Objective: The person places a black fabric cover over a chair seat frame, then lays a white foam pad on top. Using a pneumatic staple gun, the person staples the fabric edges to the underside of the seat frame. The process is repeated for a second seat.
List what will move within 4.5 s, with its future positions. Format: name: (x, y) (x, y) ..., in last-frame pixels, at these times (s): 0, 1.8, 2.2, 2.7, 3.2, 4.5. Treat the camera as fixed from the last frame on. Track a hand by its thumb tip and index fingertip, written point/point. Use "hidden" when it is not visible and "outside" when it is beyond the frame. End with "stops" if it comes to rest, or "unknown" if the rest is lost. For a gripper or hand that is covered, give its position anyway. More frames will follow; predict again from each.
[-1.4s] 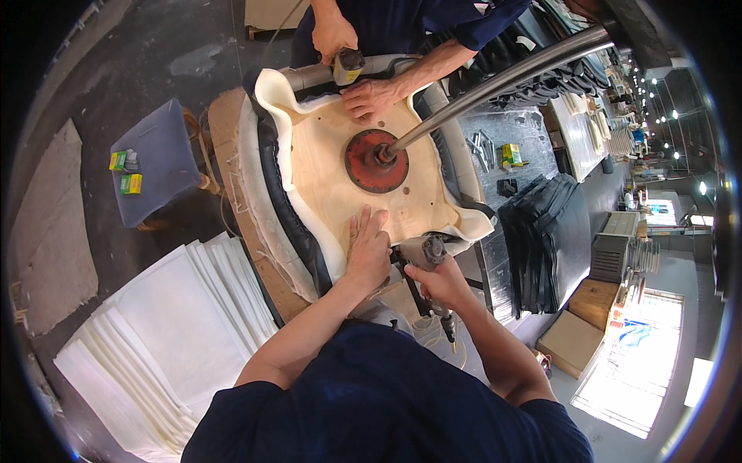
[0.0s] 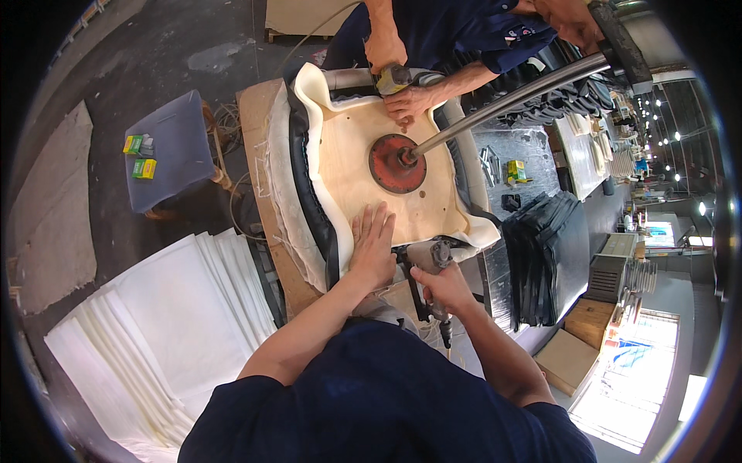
pneumatic staple gun: (430, 262) (495, 240) (491, 217) (490, 229) stops
black upholstered seat with plywood base: (392, 179) (580, 187) (554, 172) (576, 157) (518, 178) (546, 218)
padded seat mold on a board: (281, 197) (418, 180) (397, 182) (451, 179) (489, 168) (521, 194)
left hand: (390, 256)/(391, 214) (412, 281)/(416, 254) (414, 282)/(420, 256) (409, 282)/(420, 259) (414, 280)/(424, 249) (422, 264)/(423, 237)
right hand: (412, 268)/(416, 274) (487, 238)/(486, 240) (485, 213)/(484, 213) (491, 218)/(490, 219) (464, 199)/(460, 199) (490, 202)/(482, 201)

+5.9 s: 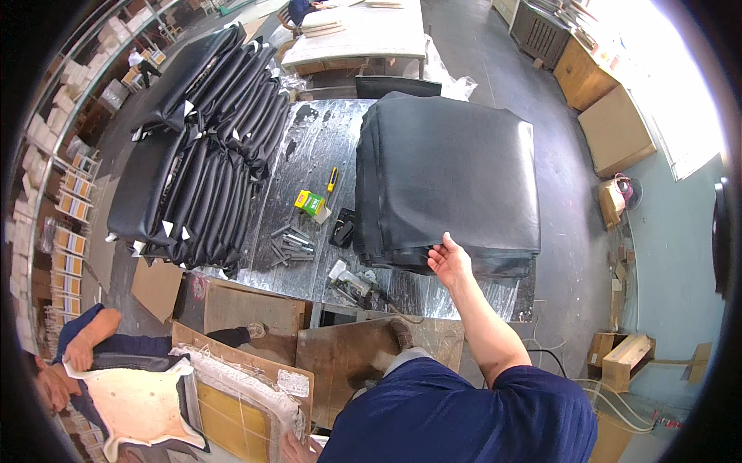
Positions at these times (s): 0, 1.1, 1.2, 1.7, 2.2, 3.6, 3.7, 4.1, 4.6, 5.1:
black fabric cover sheet: (454, 174) (455, 196) (454, 197) (460, 199) (470, 202) (457, 224) (458, 240) (389, 300) (296, 344) (325, 384)
padded seat mold on a board: (238, 419) (251, 309) (251, 309) (251, 309) (251, 309) (231, 447) (231, 447) (227, 437) (230, 429) (233, 427)
left hand: (305, 429)/(291, 419) (384, 201)/(383, 194) (384, 198)/(381, 194) (385, 200)/(384, 202) (443, 239)/(445, 243) (299, 389)/(282, 380) (301, 392)/(285, 383) (305, 405)/(288, 396) (301, 406)/(280, 402) (300, 406)/(284, 392)
right hand: (446, 231)/(440, 240) (463, 287)/(459, 295) (462, 289)/(459, 296) (466, 301)/(465, 310) (438, 261)/(438, 237) (512, 220)/(507, 216) (520, 241)/(515, 234) (409, 280)/(403, 280) (249, 352)/(243, 348) (285, 416)/(279, 415)

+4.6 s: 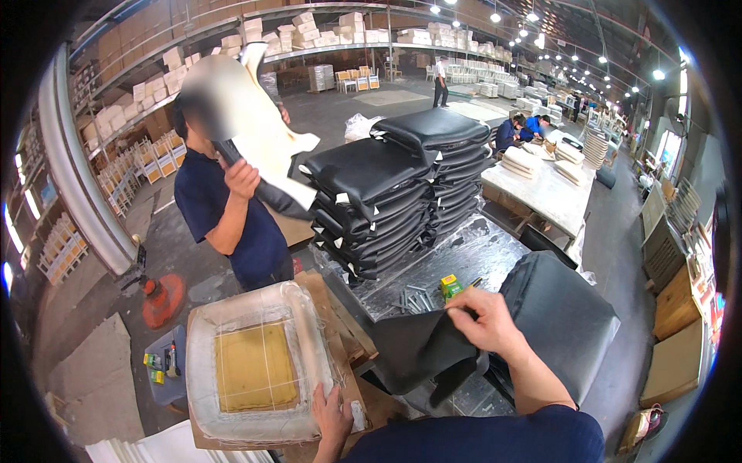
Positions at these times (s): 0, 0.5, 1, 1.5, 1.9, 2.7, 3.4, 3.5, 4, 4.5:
black fabric cover sheet: (423, 351) (389, 400) (334, 416) (323, 418) (322, 424) (314, 416) (262, 381) (262, 376) stops
left hand: (348, 402)/(338, 386) (369, 396)/(370, 377) (310, 425)/(306, 422) (287, 435)/(284, 432) (281, 439)/(283, 440) outside/(235, 460) (173, 361)/(170, 362) (171, 355)/(169, 356) (161, 379)/(152, 374) (224, 443)/(227, 444)
right hand: (452, 314)/(450, 309) (377, 388)/(372, 384) (336, 385)/(334, 382) (317, 383)/(316, 378) (327, 387)/(324, 380) (352, 339)/(348, 336) (284, 280)/(285, 275) (276, 274)/(278, 268) (291, 279)/(292, 266) (351, 339)/(354, 341)

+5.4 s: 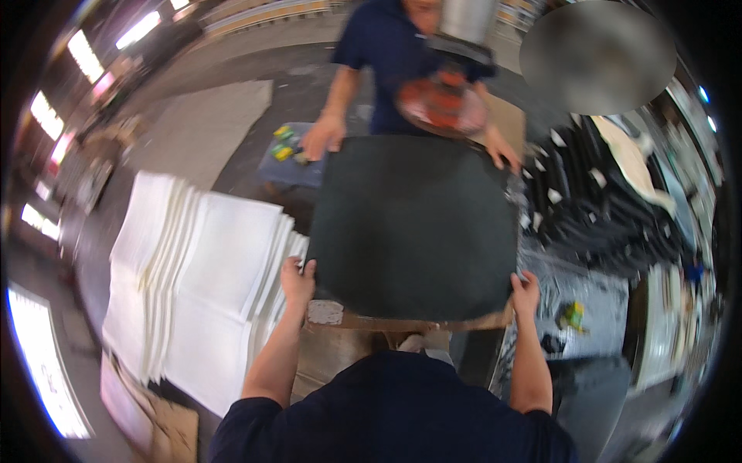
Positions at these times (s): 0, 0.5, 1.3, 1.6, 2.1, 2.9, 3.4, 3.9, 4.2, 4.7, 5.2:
black fabric cover sheet: (412, 229) (402, 234) (299, 191) stops
white foam pad with plywood seat board: hidden (147, 220) (147, 220) (147, 220) (147, 216) (161, 235) (164, 229) (175, 253) (210, 277) (229, 282) (238, 278)
left hand: (312, 259)/(301, 258) (355, 277)/(344, 258) (175, 282)/(159, 277) (153, 265)/(138, 254) (142, 264)/(144, 260) (146, 275)/(157, 277) (158, 267)/(163, 268) (192, 291)/(193, 290) (251, 309)/(259, 309) (230, 310)/(212, 300) (233, 303)/(215, 296)
right hand: (511, 273)/(518, 271) (394, 305)/(390, 294) (372, 302)/(380, 296) (377, 304)/(386, 296) (378, 307)/(386, 299) (371, 304)/(383, 294) (344, 294)/(354, 286) (194, 254)/(195, 263) (251, 279)/(253, 285) (269, 263)/(280, 255) (275, 261)/(280, 261)

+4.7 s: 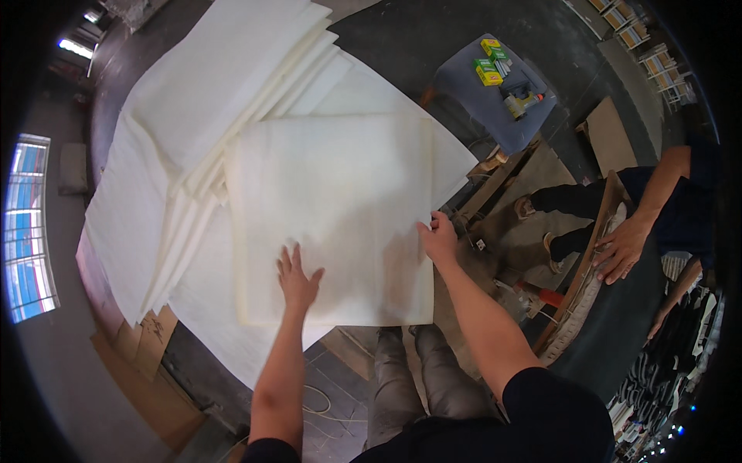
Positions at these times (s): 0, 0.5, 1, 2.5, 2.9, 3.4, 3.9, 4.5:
white foam pad with plywood seat board: (334, 220) (344, 211) (347, 209) (407, 186) (241, 194) (527, 210) outside (353, 449)
left hand: (324, 270)/(294, 241) (324, 250)/(294, 223) (274, 183)/(255, 164) (297, 285)/(289, 253) (104, 96)/(126, 61) unknown
right hand: (414, 223)/(431, 216) (421, 220)/(422, 219) (423, 166)/(429, 172) (331, 227)/(336, 221) (481, 280)/(462, 266) (401, 326)/(391, 323) unknown

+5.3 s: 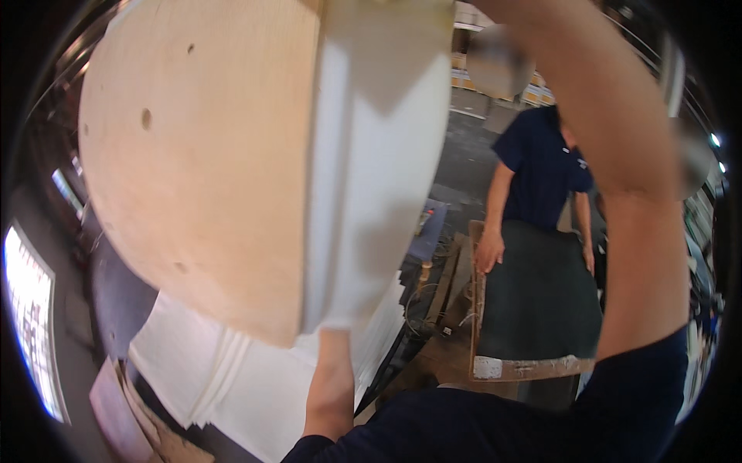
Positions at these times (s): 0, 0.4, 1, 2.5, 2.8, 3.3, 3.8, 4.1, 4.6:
black fabric cover sheet: (536, 292) (536, 292) (536, 292) (536, 292) (536, 292) (536, 292) (536, 292) (536, 292) (639, 304)
white foam pad with plywood seat board: (232, 162) (408, 208) (541, 272) (563, 298) (559, 296) (559, 300) (557, 298) (550, 298) (558, 299)
left hand: (335, 278)/(355, 266) (297, 329)/(314, 302) (454, 302)/(455, 295) (513, 320)/(509, 315) (509, 318)/(503, 312) (512, 328)/(498, 309) (512, 339)/(496, 320) (481, 303)/(474, 301) (492, 302)/(490, 301)
right hand: (242, 29)/(253, 28) (504, 154)/(503, 149) (599, 279)/(593, 277) (597, 326)/(596, 318) (592, 329)/(595, 328) (592, 334)/(601, 333) (593, 337)/(604, 334) (591, 331)/(608, 325) (598, 331)/(598, 331)

